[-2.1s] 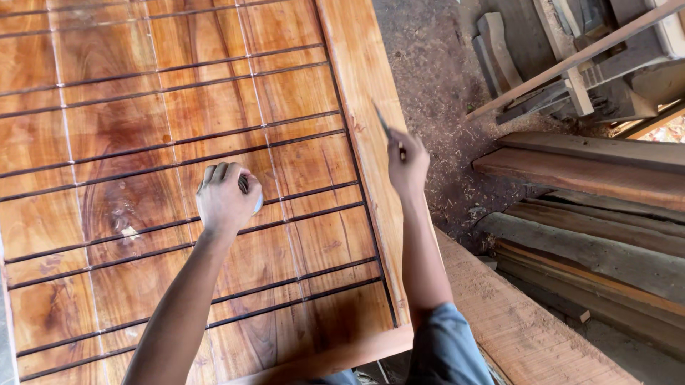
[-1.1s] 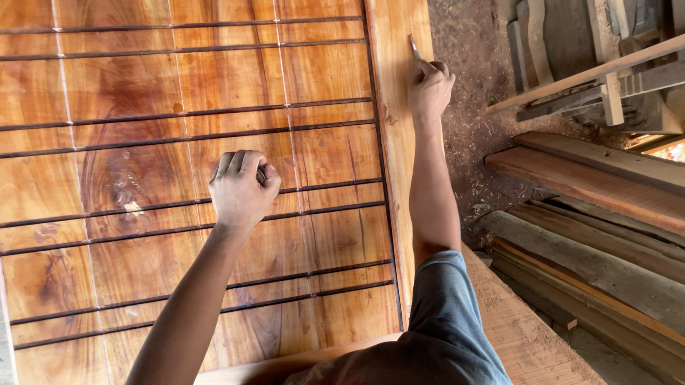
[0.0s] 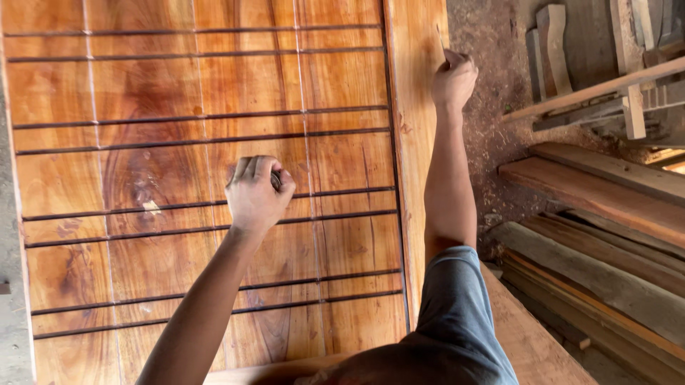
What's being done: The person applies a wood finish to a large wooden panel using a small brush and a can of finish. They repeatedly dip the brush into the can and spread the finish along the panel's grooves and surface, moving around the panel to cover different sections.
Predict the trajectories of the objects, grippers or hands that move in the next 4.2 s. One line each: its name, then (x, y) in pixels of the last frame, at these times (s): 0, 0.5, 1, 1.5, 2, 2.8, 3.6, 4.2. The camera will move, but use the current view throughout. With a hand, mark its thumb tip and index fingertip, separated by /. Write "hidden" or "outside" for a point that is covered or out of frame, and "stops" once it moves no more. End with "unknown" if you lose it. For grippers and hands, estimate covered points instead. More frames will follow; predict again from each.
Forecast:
small blade-like applicator with dark handle: (445, 51) (439, 53) (413, 116) (417, 114) (405, 117) (407, 199) (386, 197) (375, 180)
right hand: (450, 63)/(445, 52) (449, 68)/(439, 59) (426, 127)/(421, 120) (421, 133)/(413, 128) (420, 131)/(410, 120) (418, 209)/(417, 197) (394, 209)/(390, 194) (384, 189)/(378, 177)

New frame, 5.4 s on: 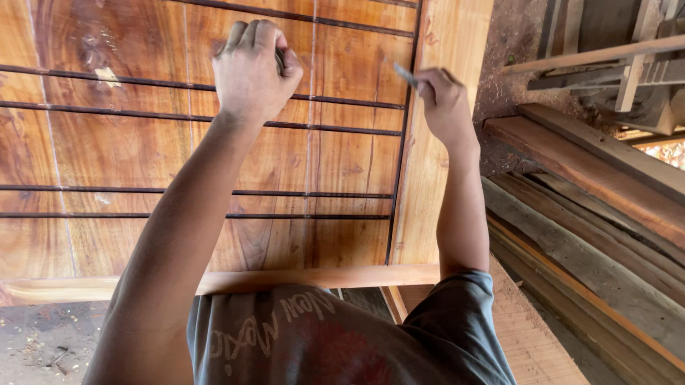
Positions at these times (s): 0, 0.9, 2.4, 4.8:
small metal can of wood finish with lid: (278, 62) (278, 62) (276, 62) (265, 80)
small blade-like applicator with dark handle: (408, 77) (396, 97) (392, 107) (408, 170)
left hand: (282, 53)/(276, 51) (276, 53)/(275, 51) (270, 56)/(275, 49) (264, 45)/(250, 64)
right hand: (424, 85)/(416, 84) (407, 105)/(399, 99) (409, 114)/(398, 106) (409, 186)/(407, 171)

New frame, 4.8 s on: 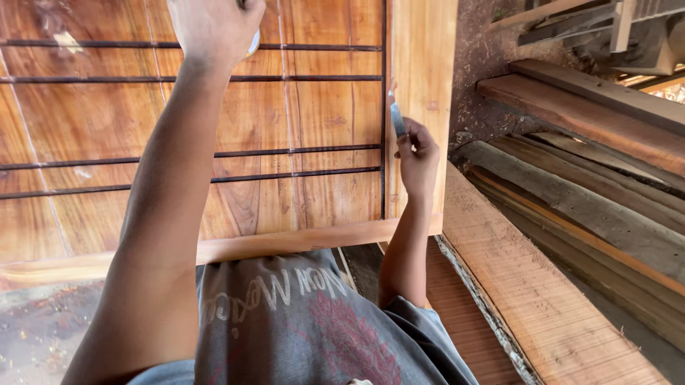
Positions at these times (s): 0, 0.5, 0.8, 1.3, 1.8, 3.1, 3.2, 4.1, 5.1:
small metal can of wood finish with lid: (246, 32) (219, 124) (221, 182) (214, 203) (147, 231) (142, 216) (132, 216) (171, 238) (173, 233)
small blade-like applicator with dark handle: (398, 120) (354, 123) (359, 117) (356, 151) (318, 201) (205, 268) (244, 249) (310, 123) (312, 146)
left hand: outside/(229, 14) (236, 128)/(191, 96) (241, 188)/(201, 160) (238, 214)/(206, 178) (171, 251)/(130, 218) (145, 248)/(104, 209) (143, 251)/(102, 208) (196, 235)/(172, 219) (197, 232)/(174, 214)
right hand: (401, 136)/(398, 121) (364, 140)/(358, 120) (373, 144)/(363, 121) (373, 164)/(363, 152) (328, 217)/(321, 195) (210, 281)/(213, 261) (249, 264)/(251, 246) (327, 138)/(317, 126) (320, 149)/(307, 142)

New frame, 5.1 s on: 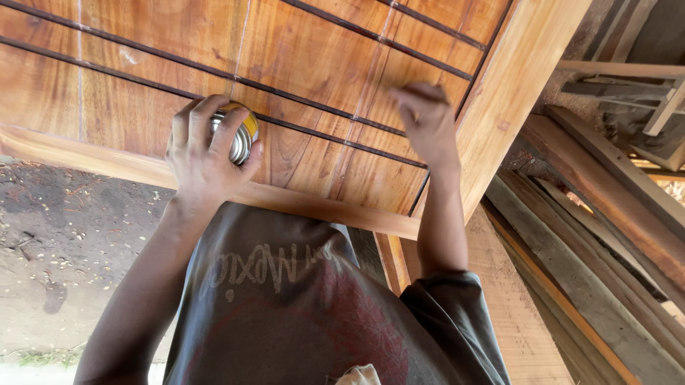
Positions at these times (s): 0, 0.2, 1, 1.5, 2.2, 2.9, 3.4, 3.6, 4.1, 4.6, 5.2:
small metal can of wood finish with lid: (233, 133) (235, 133) (238, 130) (237, 132) (235, 133) (234, 135) (226, 130) (226, 130) (220, 127) stops
small blade-like applicator with dark handle: (394, 94) (391, 82) (377, 134) (365, 138) (371, 133) (382, 125) (368, 138) (367, 136) (352, 136) (376, 138) (248, 139)
left hand: (254, 141)/(243, 112) (258, 139)/(244, 110) (264, 139)/(245, 113) (263, 139)/(244, 113) (261, 142)/(244, 112) (261, 141)/(243, 112) (254, 139)/(237, 107) (254, 137)/(235, 106) (250, 137)/(233, 102) (248, 135)/(227, 102) (199, 123)/(208, 85)
right hand: (400, 101)/(390, 89) (400, 90)/(390, 79) (385, 150)/(379, 133) (375, 160)/(371, 142) (387, 149)/(378, 138) (406, 136)/(394, 130) (378, 151)/(372, 136) (378, 154)/(371, 137) (362, 157)/(353, 140) (378, 147)/(367, 130) (273, 157)/(266, 140)

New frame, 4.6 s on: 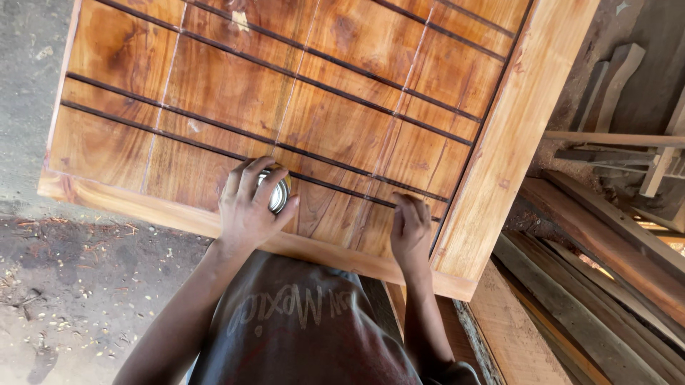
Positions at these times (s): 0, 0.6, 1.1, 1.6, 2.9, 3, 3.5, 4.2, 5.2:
small metal can of wood finish with lid: (271, 188) (275, 191) (277, 199) (274, 196) (276, 195) (276, 195) (277, 196) (273, 191) (284, 178)
small blade-like applicator with dark handle: (396, 199) (296, 201) (383, 223) (378, 204) (373, 203) (369, 204) (372, 207) (367, 197) (356, 237)
left hand: (293, 198)/(281, 173) (264, 190)/(270, 162) (296, 211)/(289, 181) (296, 207)/(290, 182) (298, 204)/(291, 182) (297, 203)/(292, 182) (297, 202)/(291, 181) (295, 200)/(289, 178) (293, 191)/(300, 171)
right hand: (398, 206)/(389, 192) (316, 216)/(310, 202) (391, 237)/(386, 223) (388, 225)/(382, 210) (382, 220)/(376, 206) (382, 220)/(376, 207) (383, 220)/(377, 206) (375, 209)/(370, 196) (341, 253)/(353, 245)

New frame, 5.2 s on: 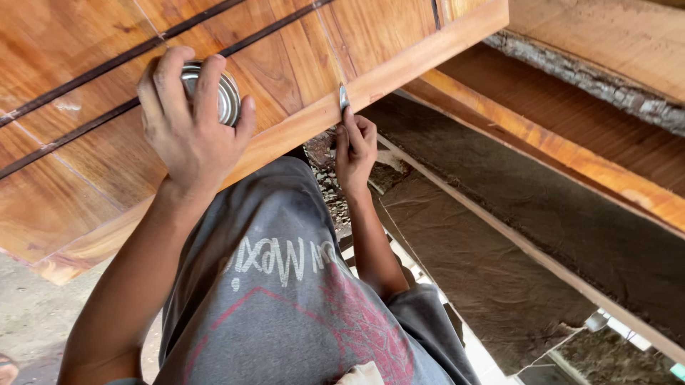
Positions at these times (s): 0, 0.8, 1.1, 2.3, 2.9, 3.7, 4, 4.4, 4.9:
small metal can of wood finish with lid: (210, 96) (205, 89) (196, 88) (202, 83) (203, 78) (200, 77) (201, 77) (195, 80) (201, 97)
small blade-like applicator with dark handle: (344, 102) (349, 100) (343, 141) (351, 140) (347, 134) (431, 64) (426, 65) (415, 49) (394, 16)
left hand: (237, 104)/(216, 69) (225, 99)/(214, 61) (225, 94)/(206, 60) (230, 84)/(210, 52) (235, 83)/(214, 51) (231, 76)/(208, 45) (230, 77)/(209, 46) (227, 80)/(203, 49) (226, 96)/(206, 68)
right hand: (343, 131)/(348, 113) (353, 110)/(351, 124) (347, 150)/(350, 163) (355, 152)/(361, 142) (355, 150)/(358, 141) (431, 88)/(435, 72) (432, 85)/(434, 68) (424, 69)/(423, 51) (409, 42)/(401, 20)

